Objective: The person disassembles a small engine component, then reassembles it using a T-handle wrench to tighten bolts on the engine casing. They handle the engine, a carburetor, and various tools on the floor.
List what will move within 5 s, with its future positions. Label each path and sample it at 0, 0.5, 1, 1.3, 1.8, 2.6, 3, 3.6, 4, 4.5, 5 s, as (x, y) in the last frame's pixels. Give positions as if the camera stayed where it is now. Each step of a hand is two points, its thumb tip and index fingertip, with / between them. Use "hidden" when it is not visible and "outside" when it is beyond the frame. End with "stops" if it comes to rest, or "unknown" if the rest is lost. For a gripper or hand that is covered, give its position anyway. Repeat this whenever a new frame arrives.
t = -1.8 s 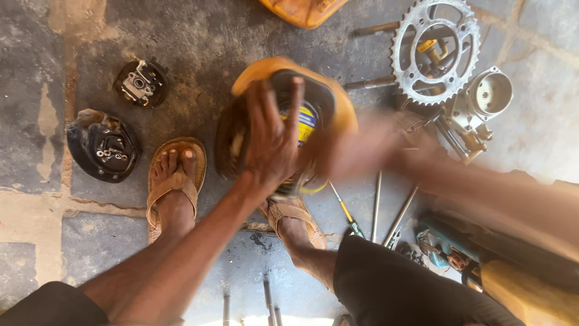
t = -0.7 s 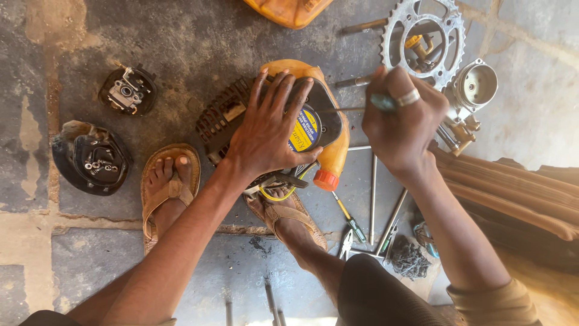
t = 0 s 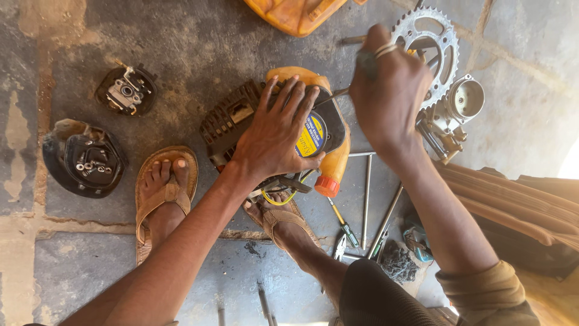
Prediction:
T-handle wrench with teal grip: (362, 71) (333, 95) (328, 111) (319, 133) (348, 112) (356, 126) (364, 121) (364, 118) (341, 110) (324, 101) (313, 118)
left hand: (320, 159)/(311, 87) (324, 159)/(304, 88) (324, 145)/(306, 82) (323, 160)/(314, 93) (329, 154)/(329, 102) (337, 126)/(349, 116) (327, 126)/(355, 121) (342, 129)/(358, 116) (329, 115)/(337, 106) (332, 108)/(325, 105) (312, 114)/(326, 103)
right hand: (362, 47)/(365, 58) (334, 86)/(347, 91) (328, 109)/(328, 93) (318, 134)/(318, 134) (367, 147)/(350, 138) (355, 148)/(371, 117) (375, 140)/(389, 111) (392, 153)/(414, 134) (382, 171)/(395, 158) (342, 148)/(353, 126) (334, 122)/(330, 101)

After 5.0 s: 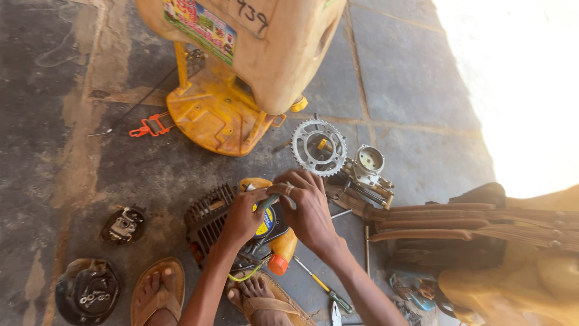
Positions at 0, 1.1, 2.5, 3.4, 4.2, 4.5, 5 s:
T-handle wrench with teal grip: (268, 201) (253, 193) (269, 191) (275, 194) (271, 192) (275, 198) (264, 194)
left hand: (270, 200)/(278, 189) (251, 206)/(262, 195) (270, 197)/(273, 187) (270, 201)/(276, 196) (273, 198)/(270, 194) (265, 206)/(263, 198) (253, 203)/(256, 195)
right hand: (281, 198)/(271, 184) (274, 205)/(271, 189) (307, 196)/(308, 182) (306, 222)/(315, 208) (296, 211)/(308, 192) (263, 203)/(279, 179) (269, 213)/(259, 183)

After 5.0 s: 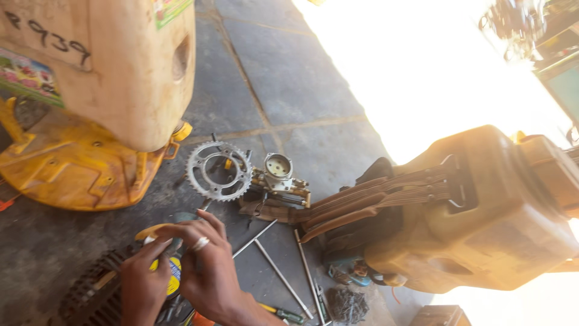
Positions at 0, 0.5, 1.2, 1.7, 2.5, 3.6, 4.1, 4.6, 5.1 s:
T-handle wrench with teal grip: (176, 237) (170, 240) (192, 235) (188, 236) (223, 239) (216, 266) (225, 255) (223, 253) (220, 253)
left hand: (171, 249)/(172, 238) (172, 251)/(175, 238) (184, 246)/(186, 235) (188, 237)/(183, 235) (193, 231)/(187, 232) (218, 268)/(224, 255) (218, 258)/(222, 249) (220, 262)/(230, 250) (222, 259)/(222, 247)
right hand: (183, 259)/(160, 231) (182, 253)/(185, 227) (185, 249)/(169, 221) (190, 240)/(165, 215) (218, 241)/(206, 220) (214, 281)/(199, 266) (226, 251)/(221, 231) (224, 245)/(223, 248) (227, 258)/(231, 232)

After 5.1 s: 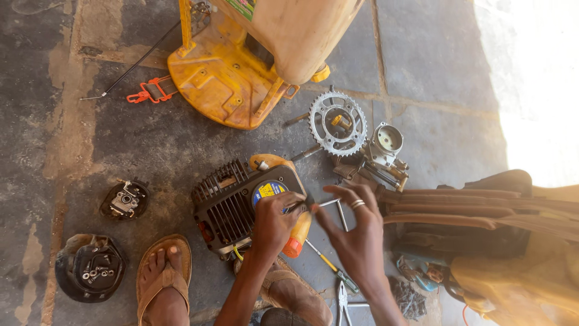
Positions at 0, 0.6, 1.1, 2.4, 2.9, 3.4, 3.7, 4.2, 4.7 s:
left hand: (302, 207)/(305, 197) (301, 208)/(307, 198) (295, 207)/(304, 196) (300, 210)/(292, 202) (289, 210)/(301, 200) (305, 208)/(292, 203) (298, 214)/(301, 201) (301, 207)/(302, 200) (290, 207)/(300, 198)
right hand: (316, 208)/(326, 187) (321, 199)/(332, 177) (337, 215)/(356, 196) (327, 221)/(334, 206) (320, 225)/(329, 209) (300, 226)/(311, 208) (294, 213)/(299, 206) (295, 212)/(304, 205) (297, 211)/(302, 196)

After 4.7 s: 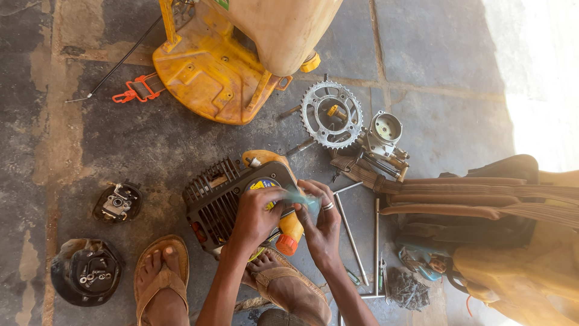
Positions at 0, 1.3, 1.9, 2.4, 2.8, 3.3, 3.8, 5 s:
T-handle wrench with teal grip: (302, 202) (310, 206) (347, 205) (319, 238) (316, 240) (335, 219) (304, 206) (292, 216)
left hand: (288, 202)/(297, 193) (284, 207)/(284, 193) (286, 194)/(284, 189) (279, 175)/(266, 175) (275, 170)/(266, 175) (208, 188)/(218, 201) (223, 189)/(232, 204) (245, 195)/(252, 196)
right hand: (295, 207)/(299, 191) (294, 206)/(298, 197) (330, 218)/(332, 218) (321, 246)/(321, 248) (320, 249)/(322, 248) (313, 229)/(320, 211) (285, 215)/(290, 206) (280, 221)/(283, 212)

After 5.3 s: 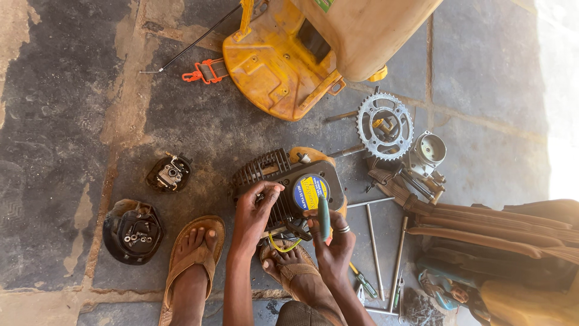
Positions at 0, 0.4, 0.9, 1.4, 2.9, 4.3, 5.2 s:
T-handle wrench with teal grip: (320, 217) (329, 217) (345, 215) (355, 235) (303, 176) (316, 175) (337, 218)
left hand: (278, 188)/(284, 191) (278, 189)/(283, 191) (291, 206)/(289, 207) (281, 212)/(279, 206) (285, 184)/(287, 178) (284, 192)/(284, 178) (252, 179)/(262, 196)
right hand: (309, 222)/(314, 212) (307, 219)/(310, 214) (317, 220)/(319, 215) (327, 238)/(330, 231) (292, 185)/(294, 172) (306, 178)/(306, 166) (322, 219)/(323, 211)

